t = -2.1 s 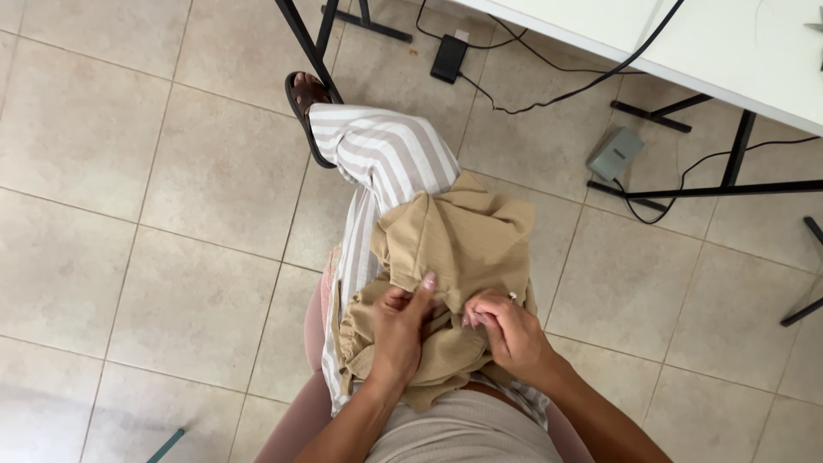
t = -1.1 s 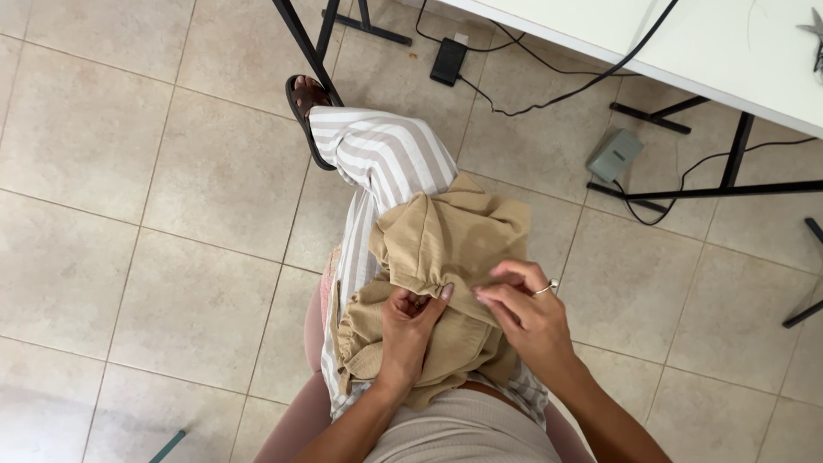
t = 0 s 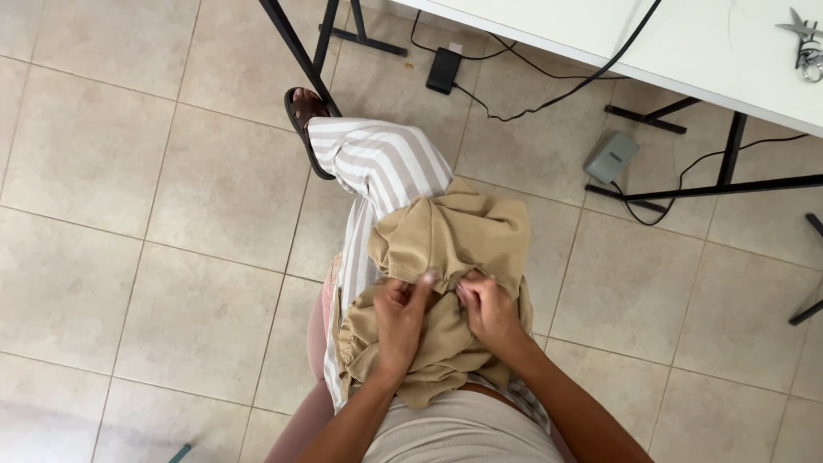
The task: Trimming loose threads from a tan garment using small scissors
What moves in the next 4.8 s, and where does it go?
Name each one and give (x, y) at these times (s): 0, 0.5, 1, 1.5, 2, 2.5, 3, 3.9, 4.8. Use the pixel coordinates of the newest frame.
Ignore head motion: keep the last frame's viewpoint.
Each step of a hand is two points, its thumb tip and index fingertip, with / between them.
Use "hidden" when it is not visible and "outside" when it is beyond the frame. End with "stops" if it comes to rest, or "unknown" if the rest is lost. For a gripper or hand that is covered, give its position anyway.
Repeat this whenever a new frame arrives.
left hand: (432, 276)/(428, 304) (445, 281)/(439, 299) (451, 285)/(434, 299) (453, 292)/(438, 300) (451, 293)/(435, 307) (413, 265)/(411, 302) (405, 266)/(409, 302) (433, 272)/(432, 296) (396, 262)/(403, 273)
right hand: (464, 292)/(466, 284) (473, 288)/(464, 304) (480, 296)/(483, 293) (463, 302)/(464, 290) (475, 303)/(471, 304) (442, 275)/(449, 281) (441, 274)/(446, 282) (466, 279)/(465, 274) (696, 181)/(693, 197)

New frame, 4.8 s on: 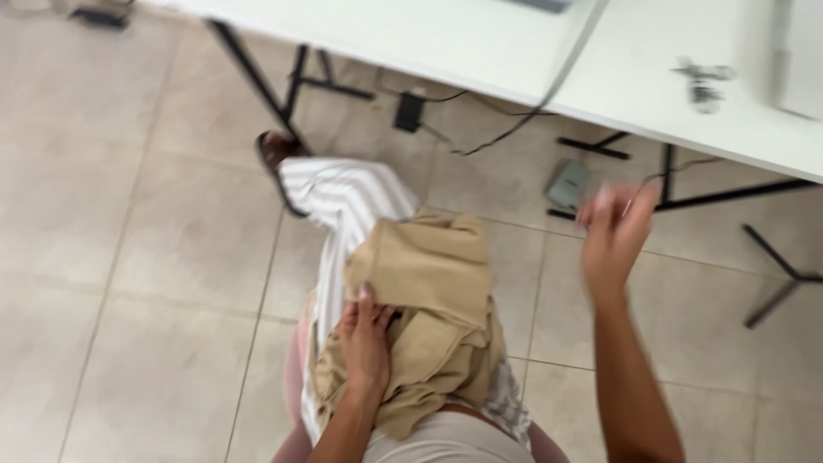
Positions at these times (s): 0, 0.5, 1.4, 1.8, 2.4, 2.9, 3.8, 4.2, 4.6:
tan garment: (414, 309) (414, 309) (402, 309) (408, 324) (395, 351) (424, 343) (417, 295) stops
small scissors with striped ribbon: (701, 80) (701, 80) (701, 80) (701, 80) (701, 80) (701, 80) (682, 94) (592, 206) (493, 330)
left hand: (364, 290)/(372, 300) (390, 299)/(386, 300) (363, 296)/(381, 270) (363, 299)/(377, 275) (364, 345)/(407, 300) (357, 307)/(381, 264) (451, 308)/(442, 297) (450, 290)/(437, 324) (424, 279)/(453, 290)
right hand: (609, 191)/(610, 205) (648, 24)/(647, 20) (466, 299)/(460, 314) (532, 317)/(517, 344) (451, 376)/(480, 371) (529, 341)/(534, 352) (648, 117)/(680, 81) (700, 135)/(696, 133) (498, 311)/(477, 305)

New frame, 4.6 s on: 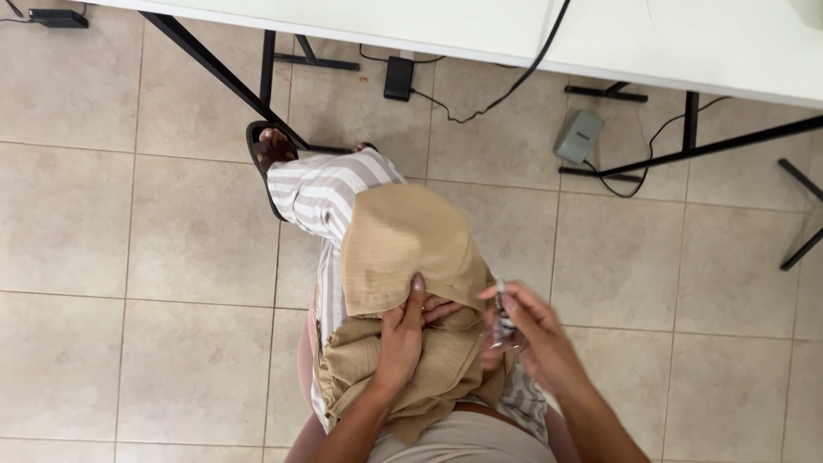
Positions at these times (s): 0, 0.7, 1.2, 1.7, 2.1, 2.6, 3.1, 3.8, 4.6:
small scissors with striped ribbon: (503, 322) (472, 363) (477, 365) (478, 364) (482, 365) (482, 366) (483, 364) (486, 366) (503, 354)
left hand: (421, 280)/(455, 285) (461, 317)/(465, 343) (459, 326)/(464, 330) (461, 325)/(444, 365) (459, 326)/(451, 359) (461, 326)/(458, 351) (461, 328)/(453, 360) (460, 329)/(466, 338) (458, 329)/(447, 361)
right hand: (506, 306)/(483, 301) (443, 386)/(462, 370) (459, 391)/(461, 368) (467, 392)/(459, 366) (467, 391)/(460, 364) (467, 390)/(460, 366) (469, 389)/(461, 364) (471, 393)/(462, 369) (466, 340)/(482, 320)

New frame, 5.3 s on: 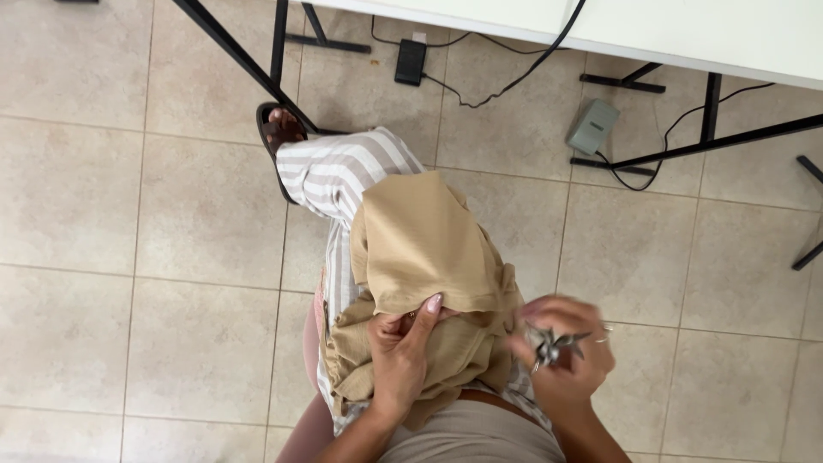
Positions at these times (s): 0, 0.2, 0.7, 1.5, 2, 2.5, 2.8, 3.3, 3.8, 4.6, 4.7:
small scissors with striped ribbon: (556, 347) (478, 362) (483, 365) (483, 364) (480, 362) (481, 363) (482, 362) stops
left hand: (437, 305)/(448, 300) (448, 316)/(441, 348) (457, 326)/(451, 336) (457, 325)/(453, 330) (459, 325)/(459, 329) (451, 325)/(439, 339) (452, 323)/(439, 335) (450, 325)/(438, 338) (452, 323)/(443, 330) (452, 324)/(442, 330) (450, 322)/(444, 322)
right hand: (502, 330)/(528, 319) (442, 401)/(455, 342) (450, 410)/(455, 353) (459, 400)/(459, 353) (450, 391)/(461, 355) (453, 397)/(453, 352) (455, 393)/(455, 351) (456, 392)/(454, 351) (463, 391)/(459, 347) stops

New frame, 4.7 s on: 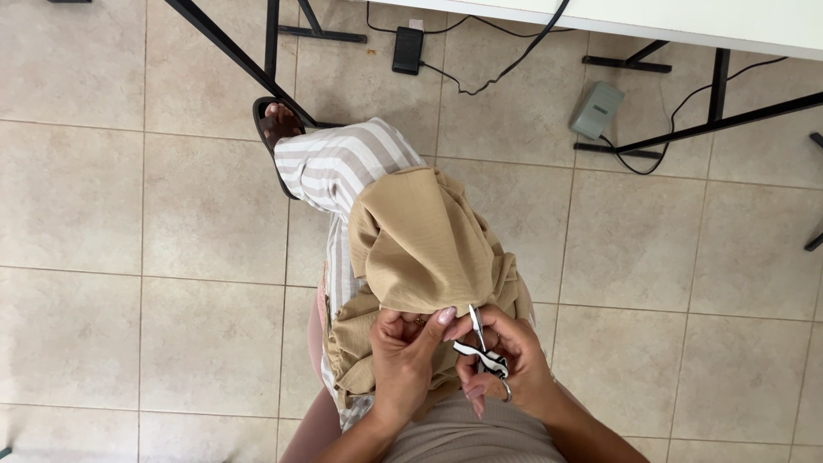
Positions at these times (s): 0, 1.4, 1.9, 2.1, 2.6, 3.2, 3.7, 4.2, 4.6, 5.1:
left hand: (447, 315)/(441, 315) (445, 313)/(439, 300) (446, 314)/(440, 323) (440, 310)/(439, 314) (444, 309)/(445, 314) (445, 308)/(445, 308) (449, 311)/(448, 321) (445, 310)/(445, 320) (445, 308)/(446, 302) (461, 310)/(451, 299)

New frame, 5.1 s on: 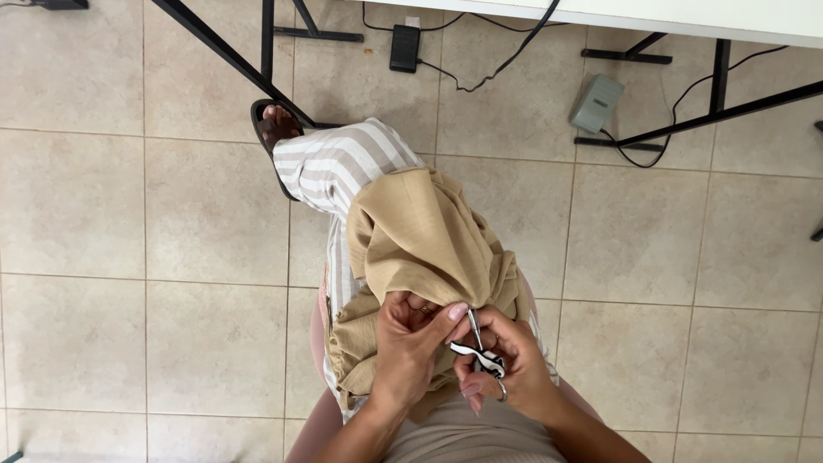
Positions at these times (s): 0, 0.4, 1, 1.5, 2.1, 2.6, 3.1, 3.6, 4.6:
small scissors with striped ribbon: (482, 352) (492, 351) (528, 368) (501, 348) (531, 330) (528, 335) (531, 326) (500, 376) (512, 369)
left hand: (458, 311)/(448, 299) (457, 317)/(441, 319) (445, 313)/(418, 306) (431, 305)/(442, 282) (395, 312)/(390, 281) (438, 319)/(443, 304) (457, 325)/(449, 301) (461, 335)/(464, 330) (464, 342)/(456, 326)
right hand: (457, 386)/(460, 343) (466, 384)/(466, 341) (480, 368)/(491, 354) (473, 319)/(488, 324) (541, 297)/(520, 300) (532, 296)/(514, 303) (501, 323)/(506, 284) (481, 443)/(460, 373) (490, 425)/(475, 375)

